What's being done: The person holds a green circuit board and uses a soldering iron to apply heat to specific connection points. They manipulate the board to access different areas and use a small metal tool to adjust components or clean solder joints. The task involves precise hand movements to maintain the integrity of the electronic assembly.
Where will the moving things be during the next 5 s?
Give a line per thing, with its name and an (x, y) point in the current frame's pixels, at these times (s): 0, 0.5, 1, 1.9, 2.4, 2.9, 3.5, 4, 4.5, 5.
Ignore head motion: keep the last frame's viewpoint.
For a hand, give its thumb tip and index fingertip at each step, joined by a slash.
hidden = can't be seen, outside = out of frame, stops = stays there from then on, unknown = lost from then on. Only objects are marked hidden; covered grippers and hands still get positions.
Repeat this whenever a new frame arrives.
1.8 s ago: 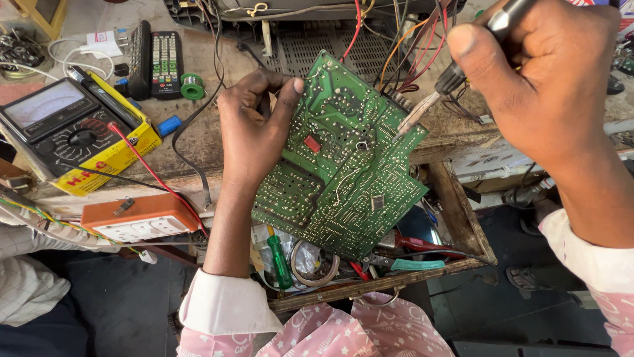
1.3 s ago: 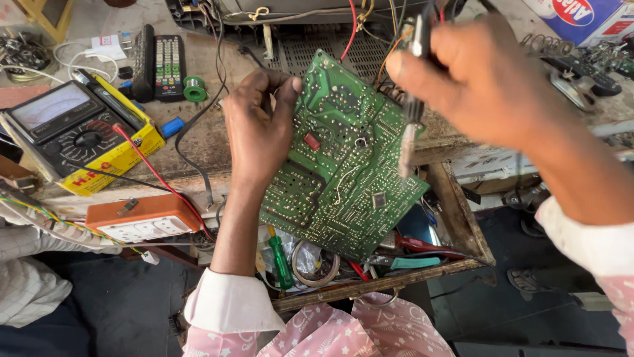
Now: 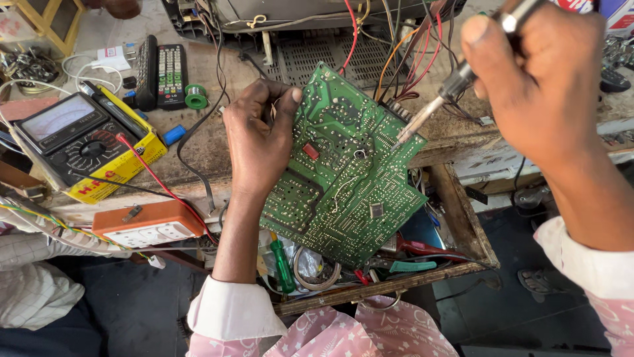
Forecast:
green circuit board: (337, 167) (341, 169) (340, 168) (341, 164) (341, 167) (342, 168) (344, 169) (349, 168) stops
black-handled soldering iron: (464, 76) (520, 140) (504, 118) (559, 129) (502, 185) (498, 187) (482, 224) (448, 242) (448, 240) (490, 228)
right hand: (474, 33)/(482, 66) (565, 123)/(549, 128) (535, 98)/(528, 109) (557, 146)/(551, 141) (512, 192)/(532, 174) (505, 194)/(524, 175) (489, 258)/(505, 233) (445, 261)/(453, 248) (449, 256)/(458, 249) (509, 240)/(511, 220)

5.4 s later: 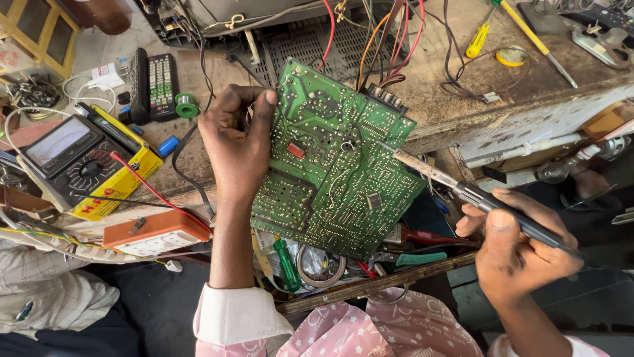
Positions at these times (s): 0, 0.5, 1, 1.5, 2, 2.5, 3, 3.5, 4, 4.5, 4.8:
black-handled soldering iron: (478, 198) (473, 201) (472, 200) (504, 191) (515, 191) (495, 203) (489, 199) (490, 193) (475, 196) (482, 197) (482, 201)
left hand: (271, 94)/(267, 101) (271, 93)/(266, 101) (271, 95)/(268, 101) (269, 92)/(266, 98) (352, 146)/(350, 149) (377, 151)/(375, 144) (379, 151)/(375, 145) (381, 154)/(378, 147) stops
right hand: (500, 208)/(497, 190) (493, 217)/(493, 199) (498, 217)/(499, 197) (539, 206)/(527, 188) (544, 212)/(534, 187) (519, 215)/(519, 193) (510, 210)/(512, 187) (508, 196)/(515, 182) (485, 199)/(510, 184) (493, 198)/(509, 184) (495, 203)/(509, 188)

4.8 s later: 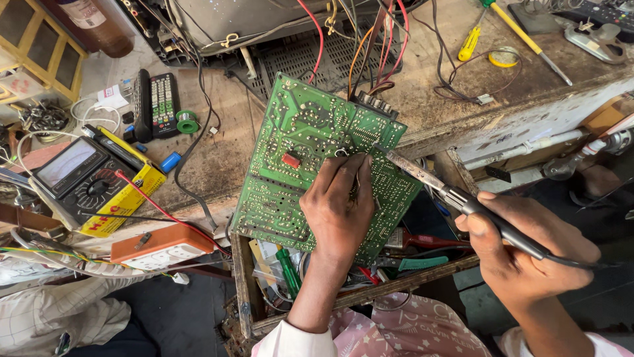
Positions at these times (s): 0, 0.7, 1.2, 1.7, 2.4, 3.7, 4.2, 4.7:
black-handled soldering iron: (465, 202) (473, 195) (474, 195) (471, 197) (459, 190) (589, 176) (594, 145) outside
left hand: (366, 160)/(362, 157) (366, 160)/(363, 157) (366, 161)/(363, 156) (364, 157)/(361, 151) (364, 159)/(362, 152) (438, 112)/(435, 110) (519, 71)/(511, 68) (503, 42)/(496, 42)
right hand: (476, 205)/(491, 189) (489, 193)/(498, 179) (493, 194)/(500, 183) (489, 196)/(497, 187) (465, 192)/(487, 172) (611, 207)/(586, 203) outside outside

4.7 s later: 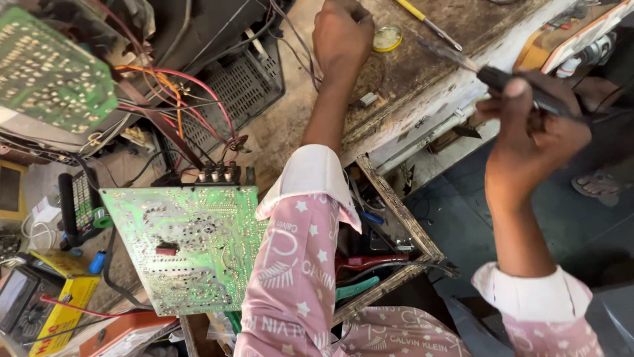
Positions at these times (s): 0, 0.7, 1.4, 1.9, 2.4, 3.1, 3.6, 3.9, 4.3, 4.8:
green circuit board: (203, 248) (203, 248) (203, 248) (193, 258) (202, 250) (197, 254) (190, 260) (187, 264) (157, 287) (185, 269)
black-handled soldering iron: (500, 80) (429, 30) (405, 146) (386, 240) (321, 276) (309, 282) (306, 287) (306, 286) (345, 265) (264, 174)
left hand: (367, 16)/(362, 16) (362, 22)/(358, 23) (348, 12)/(343, 6) (202, 259)/(188, 258) (220, 252)/(209, 249) (226, 251)/(214, 248) (226, 251)/(214, 251) (226, 251)/(214, 251) (180, 274)/(180, 286) (85, 227)/(89, 222)
right hand: (515, 87)/(512, 81) (438, 31)/(432, 30) (477, 38)/(483, 46) (408, 255)/(413, 226) (329, 292)/(346, 257) (312, 302)/(330, 264) (309, 300)/(327, 264) (309, 300)/(327, 268) (378, 298)/(370, 249) (251, 144)/(283, 149)

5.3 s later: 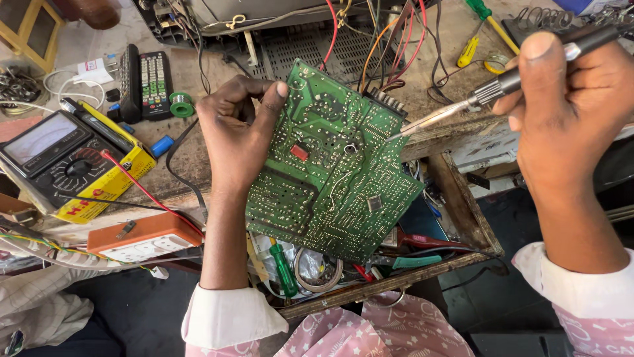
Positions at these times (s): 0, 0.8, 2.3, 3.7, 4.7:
black-handled soldering iron: (497, 88) (478, 92) (495, 75) (478, 62) (542, 75)
right hand: (540, 51)/(531, 77) (529, 62)/(528, 72) (533, 22)/(515, 68) outside/(491, 29) (560, 27)/(532, 70)

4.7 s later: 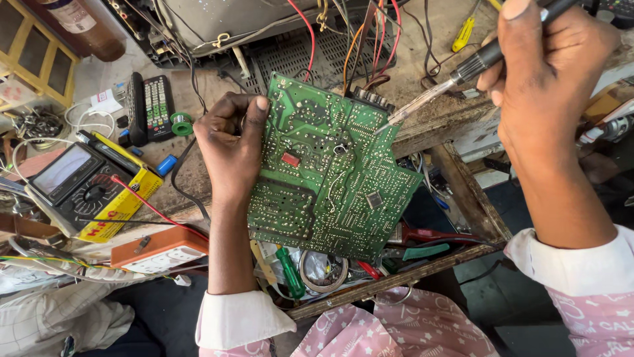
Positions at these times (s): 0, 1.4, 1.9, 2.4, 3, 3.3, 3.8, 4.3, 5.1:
green circuit board: (322, 167) (311, 173) (311, 173) (311, 173) (311, 173) (311, 173) (311, 173) (304, 176) (312, 173)
black-handled soldering iron: (475, 65) outside hidden hidden (507, 38) stops
metal tweezers: hidden hidden hidden hidden (543, 133) (477, 184) (452, 187) (411, 165) (408, 169)
left hand: (263, 100)/(263, 106) (244, 103)/(234, 107) (251, 123)/(240, 117) (189, 179)/(184, 171) (413, 241)/(402, 216) (406, 226)/(391, 226) (355, 230)/(353, 228) (208, 188)/(193, 176) (237, 147)/(237, 151)
right hand: (516, 10)/(498, 55) outside unknown

